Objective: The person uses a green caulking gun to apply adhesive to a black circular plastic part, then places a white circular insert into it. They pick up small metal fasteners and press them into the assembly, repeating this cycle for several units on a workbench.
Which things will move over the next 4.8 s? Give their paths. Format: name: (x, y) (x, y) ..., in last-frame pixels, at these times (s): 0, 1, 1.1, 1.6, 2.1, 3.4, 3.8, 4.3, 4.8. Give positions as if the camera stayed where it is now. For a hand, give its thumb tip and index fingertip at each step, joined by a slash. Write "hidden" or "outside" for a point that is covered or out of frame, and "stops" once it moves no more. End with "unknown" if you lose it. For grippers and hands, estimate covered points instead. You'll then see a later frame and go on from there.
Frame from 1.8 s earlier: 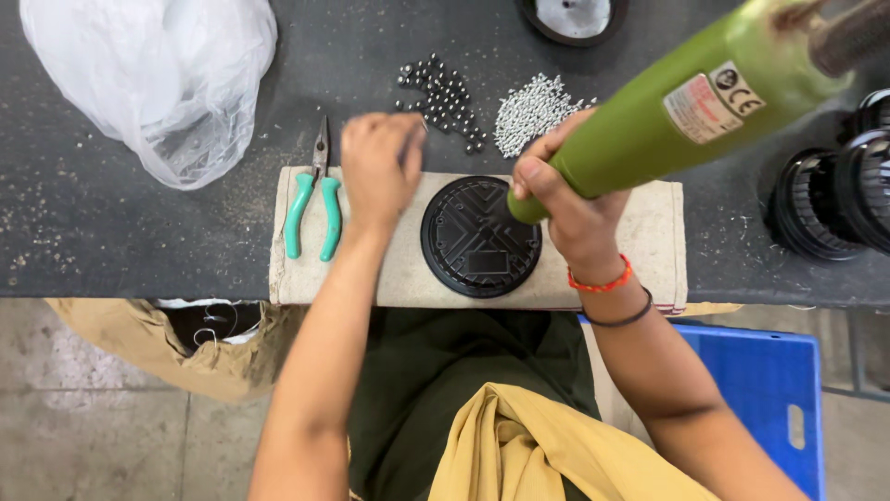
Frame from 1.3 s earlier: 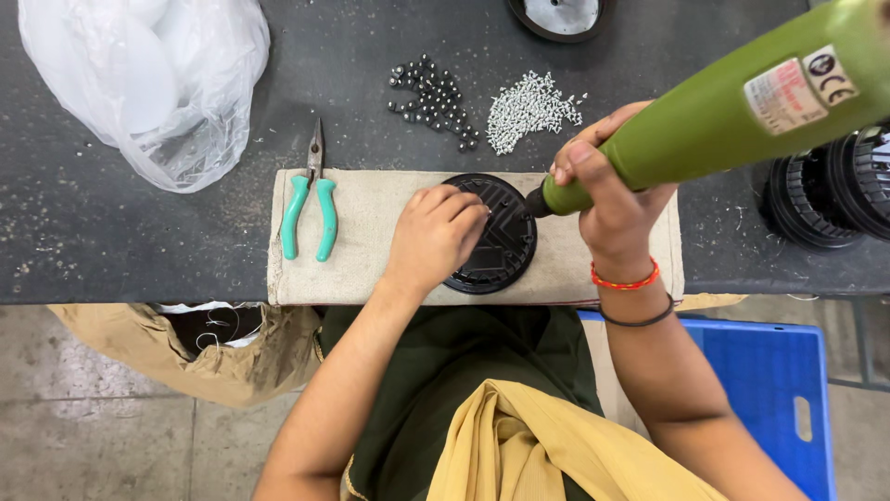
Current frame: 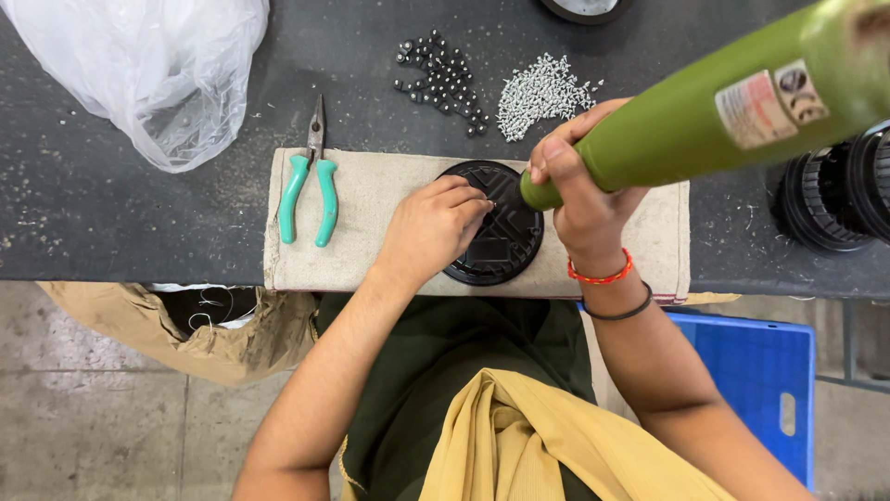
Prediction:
green electric screwdriver: (695, 122) (685, 122) (683, 126) (691, 107) (694, 122) (687, 106) (768, 102) outside outside
black round plastic housing: (489, 224) (488, 222) (487, 222) (488, 222) (488, 222) (488, 221) (486, 253) (490, 219) (470, 205)
translucent white plastic bag: (146, 63) (146, 63) (146, 63) (146, 63) (146, 63) (146, 63) (146, 63) (146, 63) (144, 28)
small dark metal fastener: hidden (490, 204) (490, 204) (490, 204) (490, 204) (490, 204) (481, 241) hidden hidden
left hand: (482, 215)/(485, 204) (459, 201)/(461, 174) (457, 204)/(461, 176) (457, 203)/(459, 172) (458, 201)/(460, 171) (458, 210)/(462, 176) (470, 317)/(471, 247) (449, 219)/(435, 189) (217, 64)/(212, 57)
right hand: (555, 140)/(583, 129) (555, 135)/(585, 125) (550, 142)/(580, 129) (571, 128)/(601, 114) (580, 132)/(609, 124) (557, 140)/(587, 124) (716, 84)/(744, 60) (754, 148)/(733, 124) (604, 209)/(609, 200)

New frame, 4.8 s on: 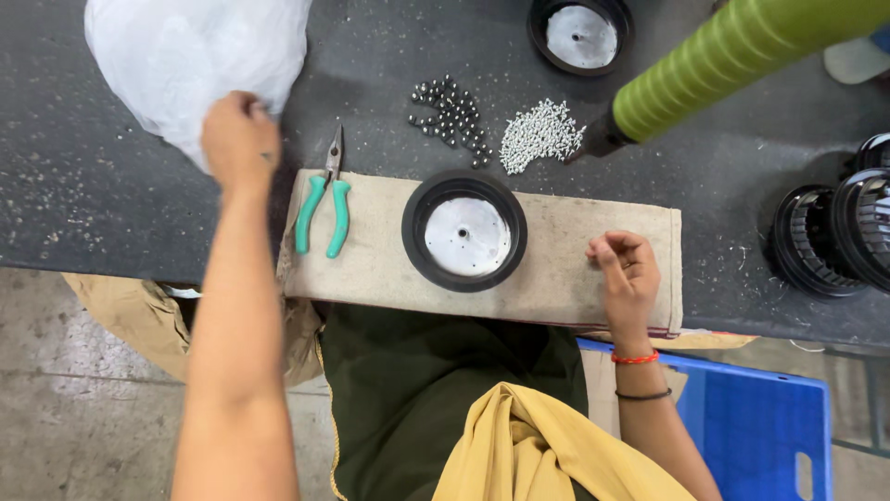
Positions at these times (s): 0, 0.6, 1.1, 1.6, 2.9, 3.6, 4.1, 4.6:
black round plastic housing: (464, 231) (464, 231) (464, 231) (464, 231) (497, 244) (505, 280) (503, 288) (501, 304)
white round insert disc: hidden hidden hidden (464, 289) (501, 287) (514, 304) (498, 318) hidden
translucent white plastic bag: (197, 64) (197, 45) (201, 39) (213, 47) stops
left hand: (255, 97)/(252, 91) (206, 81)/(168, 67) (208, 129)/(200, 115) (400, 263)/(443, 244) (473, 261)/(478, 237) (492, 334)/(487, 280) (482, 327)/(485, 290) (494, 342)/(485, 286)
right hand: (604, 246)/(610, 238) (599, 250)/(604, 242) (594, 253)/(597, 248) (509, 324)/(494, 307) (540, 294)/(539, 276) (523, 297)/(557, 279) (520, 297)/(566, 260) (512, 312)/(514, 279)

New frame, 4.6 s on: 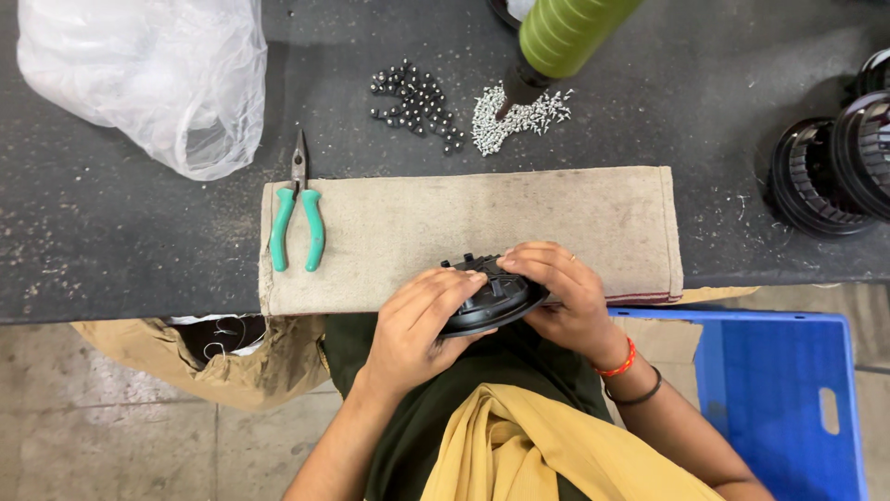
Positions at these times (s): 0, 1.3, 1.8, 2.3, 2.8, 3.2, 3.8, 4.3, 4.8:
green electric screwdriver: (573, 25) (573, 25) (573, 25) (573, 25) (745, 50) (786, 143) (773, 118) (761, 70) (776, 56)
black round plastic housing: (489, 296) (495, 295) (476, 289) (481, 283) (496, 271) (493, 270) (499, 267) (504, 266) (496, 277)
small silver screw: hidden hidden hidden (503, 277) (503, 266) (506, 265) (513, 264) (522, 266) (502, 273)
left hand: (494, 329)/(476, 275) (499, 320)/(476, 280) (499, 304)/(481, 259) (499, 296)/(483, 251) (493, 284)/(482, 241) (497, 284)/(485, 240) (510, 282)/(492, 235) (503, 280)/(499, 233) (499, 289)/(480, 246)
right hand: (511, 295)/(507, 262) (568, 200)/(571, 188) (518, 298)/(500, 286) (538, 258)/(523, 249) (609, 123)/(646, 67) (616, 202)/(660, 157) (577, 209)/(626, 167) (566, 200)/(610, 159) (634, 205)/(630, 112)

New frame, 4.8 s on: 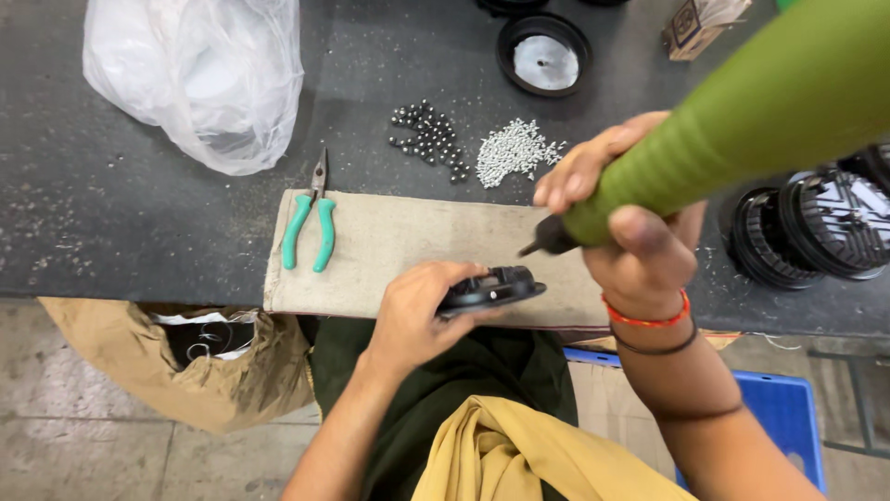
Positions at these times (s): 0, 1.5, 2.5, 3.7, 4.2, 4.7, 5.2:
green electric screwdriver: (730, 125) (564, 67) stops
black round plastic housing: (489, 289) (487, 308) (485, 309) (474, 295) (492, 291) (481, 301) (473, 291)
left hand: (488, 311)/(474, 268) (484, 327)/(478, 287) (480, 336)/(468, 297) (485, 312)/(481, 272) (480, 310)/(482, 270) (492, 319)/(489, 279) (483, 307)/(479, 266)
right hand: (614, 226)/(614, 154) (496, 317)/(498, 285) (534, 186)/(533, 180) (513, 306)/(504, 296) (666, 210)/(682, 202) (531, 314)/(507, 309) (521, 296)/(498, 288)

